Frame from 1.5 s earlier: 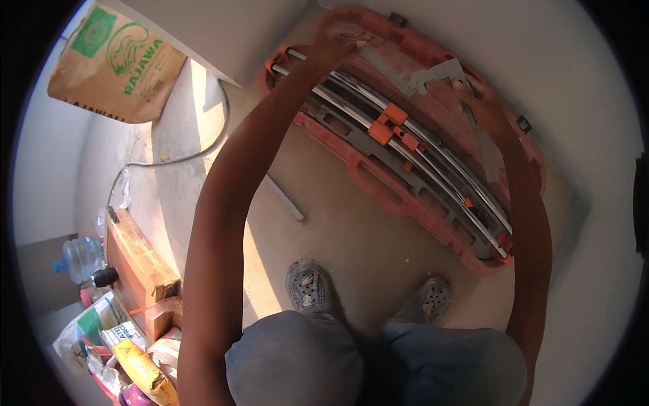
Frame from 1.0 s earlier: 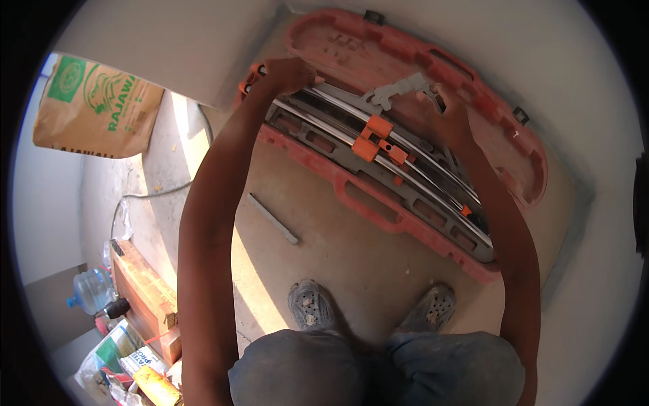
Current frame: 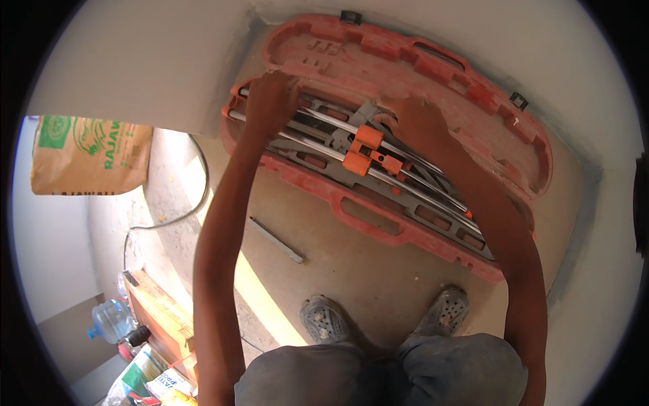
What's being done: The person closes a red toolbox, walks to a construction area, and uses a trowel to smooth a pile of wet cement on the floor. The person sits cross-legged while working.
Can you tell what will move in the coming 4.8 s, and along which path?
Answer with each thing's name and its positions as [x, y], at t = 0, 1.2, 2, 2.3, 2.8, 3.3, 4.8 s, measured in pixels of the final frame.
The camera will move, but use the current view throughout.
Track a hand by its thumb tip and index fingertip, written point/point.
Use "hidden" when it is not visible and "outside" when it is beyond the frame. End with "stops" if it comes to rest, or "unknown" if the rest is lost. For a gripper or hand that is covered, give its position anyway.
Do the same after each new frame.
gray angled metal guide: [363, 114] [358, 124] [360, 124] [381, 132] [385, 136] stops
straight gray metal bar: [277, 241] [277, 241] [277, 241] [277, 241] [277, 241] [278, 237] [464, 182]
left hand: [299, 86]/[293, 82] [291, 148]/[293, 137] [329, 166]/[325, 148] [337, 178]/[335, 159] [324, 182]/[327, 167] [287, 236]/[277, 247] [397, 282]/[403, 274]
right hand: [379, 118]/[383, 107] [380, 117]/[371, 108] [409, 133]/[389, 121] [413, 140]/[408, 137] [436, 150]/[430, 136] [455, 162]/[451, 155] [479, 176]/[478, 190]

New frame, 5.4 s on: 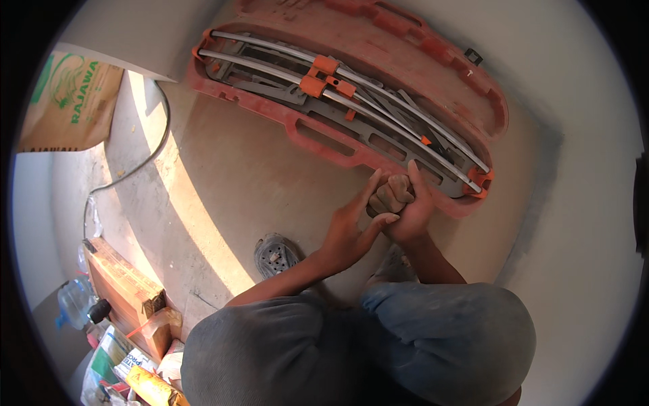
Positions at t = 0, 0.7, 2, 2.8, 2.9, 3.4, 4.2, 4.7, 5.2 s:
red plastic tool case: [355, 86] [355, 86] [357, 66] [333, 87] [335, 88] [334, 91] [330, 93] [348, 100] [343, 108]
left hand: [394, 221]/[379, 171] [360, 209]/[358, 184] [333, 154]/[328, 163] [303, 148]/[315, 142] [306, 150]/[316, 143] [224, 96]/[195, 74] [239, 105]/[241, 62] [224, 100]/[223, 56] [222, 94]/[229, 56]
right hand: [415, 159]/[413, 199] [393, 167]/[392, 201] [444, 5]/[458, 3] [359, 168]/[353, 143] [357, 172]/[350, 147] [353, 163]/[356, 161] [347, 169]/[353, 156] [373, 179]/[374, 168] [415, 197]/[434, 175]

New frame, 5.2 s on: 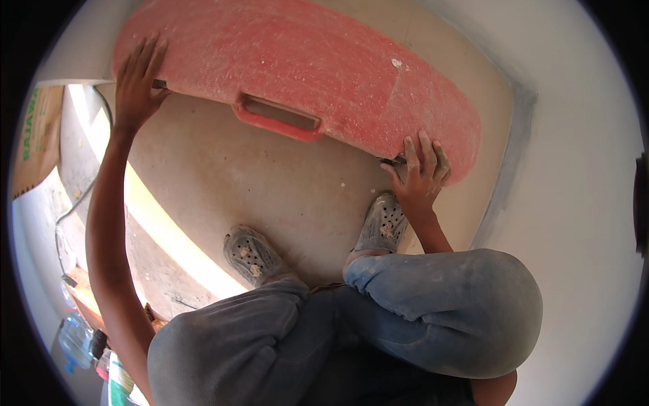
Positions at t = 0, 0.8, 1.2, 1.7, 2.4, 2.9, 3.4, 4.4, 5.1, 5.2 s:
red plastic tool case: [299, 76] [305, 72] [304, 73] [307, 72] [301, 62] [312, 44] [307, 11] outside outside outside
left hand: [165, 84]/[166, 40] [171, 86]/[157, 45] [173, 85]/[155, 46] [175, 86]/[152, 51] [144, 67]/[159, 73] [154, 40]/[160, 54] [164, 14]/[167, 22] outside outside outside/[178, 6]
right hand: [387, 165]/[407, 141] [392, 162]/[420, 145] [388, 163]/[422, 146] [387, 160]/[420, 142] [476, 153]/[460, 140] [478, 135]/[457, 123] [474, 82]/[458, 80] [471, 57]/[456, 48] [466, 47]/[461, 46] [466, 42]/[477, 46]

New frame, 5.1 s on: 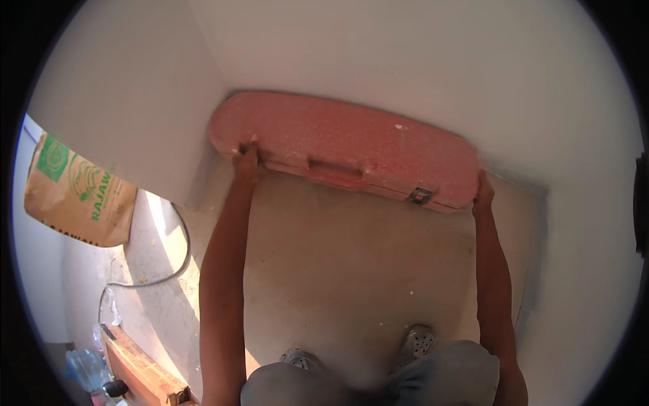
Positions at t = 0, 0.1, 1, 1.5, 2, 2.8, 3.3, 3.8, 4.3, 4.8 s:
red plastic tool case: [345, 145] [346, 145] [324, 141] [324, 141] [324, 141] [324, 141] [324, 141] [324, 141] hidden hidden
left hand: [258, 139]/[244, 146] [261, 155]/[242, 157] [285, 277]/[268, 260] [321, 356]/[321, 358] [323, 356]/[318, 354] unknown
right hand: [476, 167]/[474, 167] [476, 162]/[487, 160] [453, 194]/[440, 144] [399, 329]/[410, 325] [391, 332]/[398, 332] unknown

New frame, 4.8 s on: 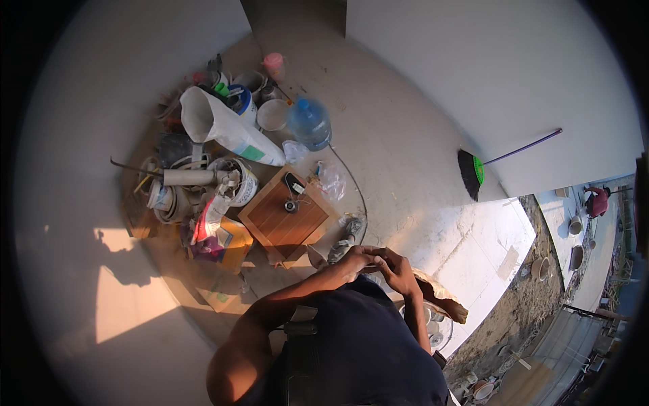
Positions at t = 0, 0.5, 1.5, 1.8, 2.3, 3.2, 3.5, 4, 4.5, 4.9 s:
left hand: [380, 259]/[385, 254] [426, 225]/[428, 227] [524, 166]/[517, 172] [543, 168]/[536, 170] [546, 205]/[541, 208] [534, 227]/[528, 225] [543, 248]/[538, 246] [545, 286]/[541, 287] [533, 283]/[530, 284] [528, 288]/[525, 287]
right hand: [379, 258]/[376, 255] [434, 213]/[427, 215] [536, 163]/[528, 161] [553, 164]/[546, 163] [552, 211]/[549, 212] [498, 253]/[491, 251] [526, 274]/[517, 270] [505, 276]/[498, 275] [479, 328]/[476, 331] [490, 346]/[485, 347]

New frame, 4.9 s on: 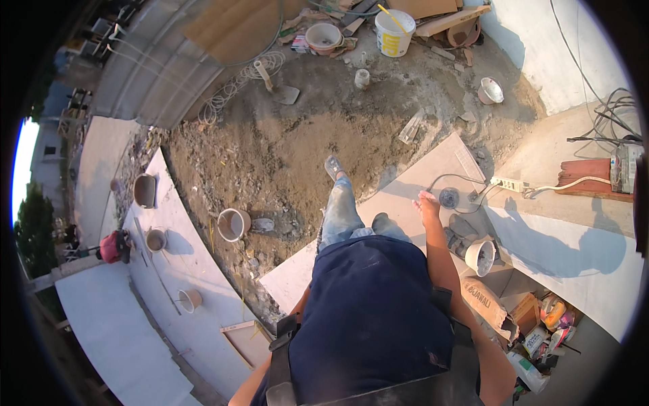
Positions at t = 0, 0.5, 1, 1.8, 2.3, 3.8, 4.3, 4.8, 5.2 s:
shovel with wood and white pipe handle: [269, 83] [269, 83] [269, 83] [282, 75] [310, 79] [323, 87] [315, 89] [303, 106] [306, 108]
long flat cement trowel: [411, 128] [411, 128] [411, 128] [411, 128] [411, 128] [403, 121] [359, 115] [322, 125] [330, 121]
left hand: [319, 260]/[319, 256] [296, 162]/[303, 172] [257, 80]/[246, 72] [285, 74]/[282, 73] [303, 72]/[301, 71] [313, 60]/[315, 58] [305, 74]/[307, 71] [283, 105]/[282, 104] [288, 110]/[284, 109]
right hand: [420, 199]/[421, 193] [388, 176]/[387, 177] [323, 129]/[344, 127] [285, 138]/[310, 134] [302, 139]/[329, 143] [410, 124]/[410, 125] [363, 119]/[363, 122] [331, 123]/[332, 120] [335, 121]/[337, 120]

